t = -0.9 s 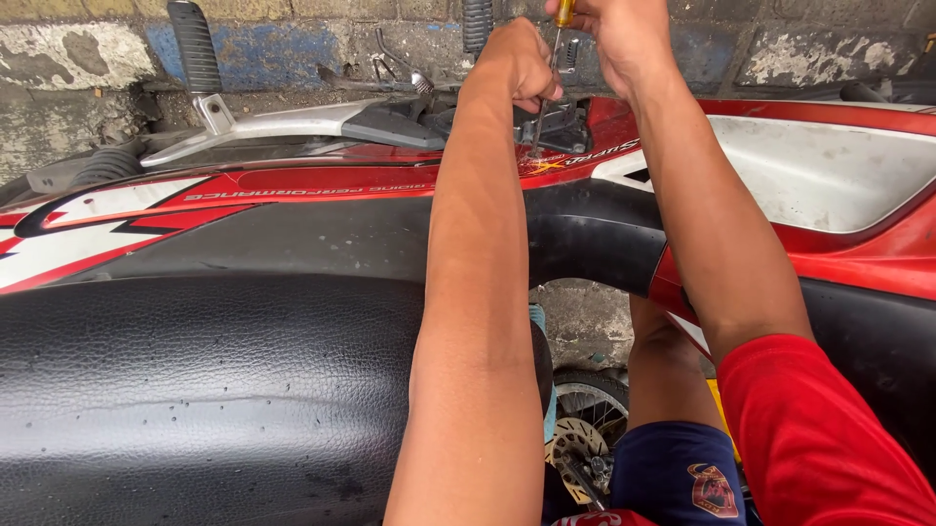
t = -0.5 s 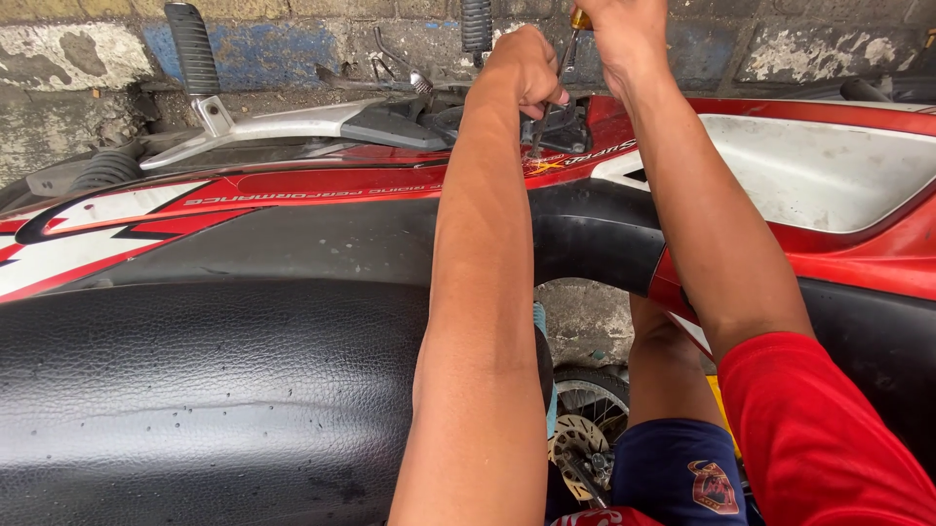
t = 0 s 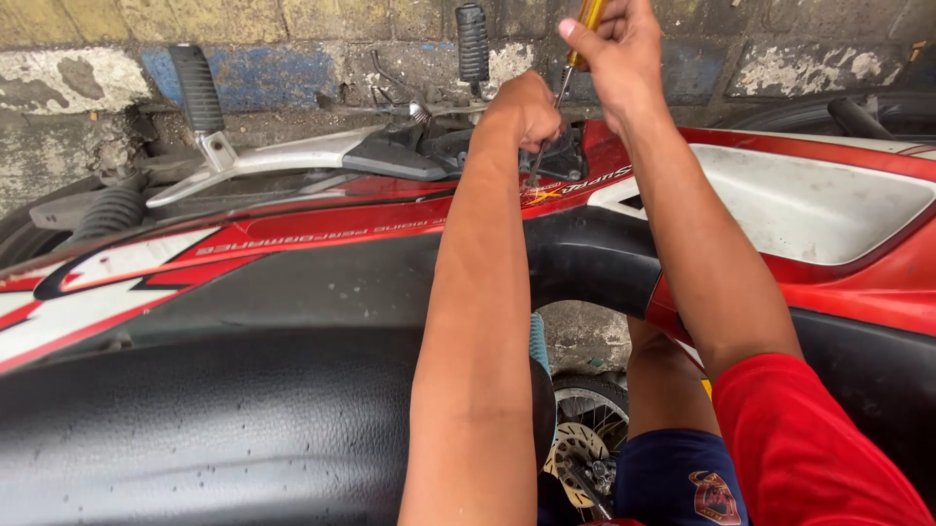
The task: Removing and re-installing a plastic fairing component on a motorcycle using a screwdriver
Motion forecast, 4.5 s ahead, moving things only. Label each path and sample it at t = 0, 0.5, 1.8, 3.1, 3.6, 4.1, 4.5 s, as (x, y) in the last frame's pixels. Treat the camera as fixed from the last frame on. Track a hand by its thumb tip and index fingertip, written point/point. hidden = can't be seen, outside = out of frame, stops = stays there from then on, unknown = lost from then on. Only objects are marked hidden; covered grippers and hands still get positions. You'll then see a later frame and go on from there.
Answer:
yellow-handled screwdriver: (569, 70) (558, 63) (558, 58) (553, 65) (565, 66) (547, 62) (554, 62)
left hand: (554, 132)/(552, 108) (528, 140)/(532, 118) (547, 142)/(535, 116) (549, 139)/(540, 120) (550, 140)/(538, 118) (537, 127)/(534, 112) (534, 142)/(542, 133)
right hand: (565, 22)/(587, 11) (561, 17)/outside (567, 7)/outside (548, 20)/(570, 17) (552, 13)/(578, 7) (563, 12)/(550, 3) (550, 16)/outside

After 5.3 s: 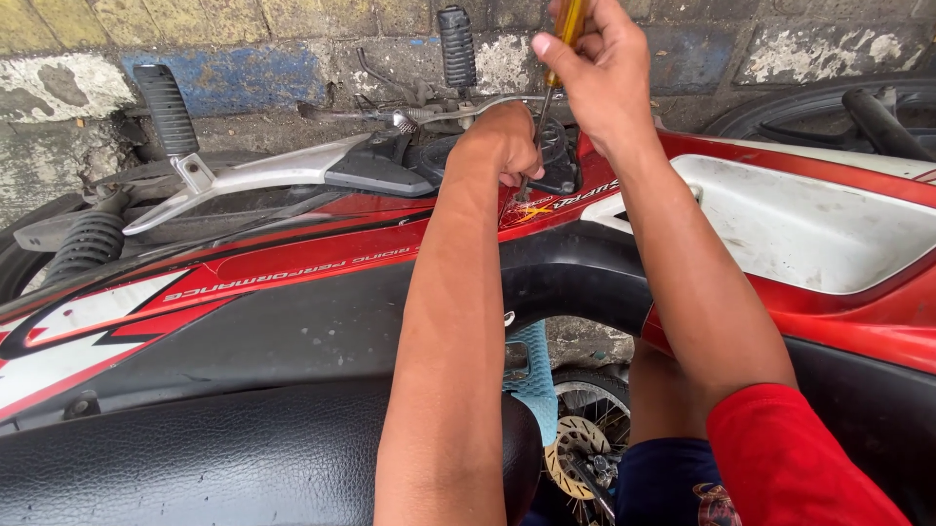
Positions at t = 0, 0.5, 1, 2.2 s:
left hand: (537, 177)/(528, 170) (523, 198)/(514, 175) (523, 199)/(512, 167) (509, 191)/(517, 189)
right hand: (538, 40)/(553, 6) (546, 30)/(550, 15) (546, 40)/(543, 36) unknown

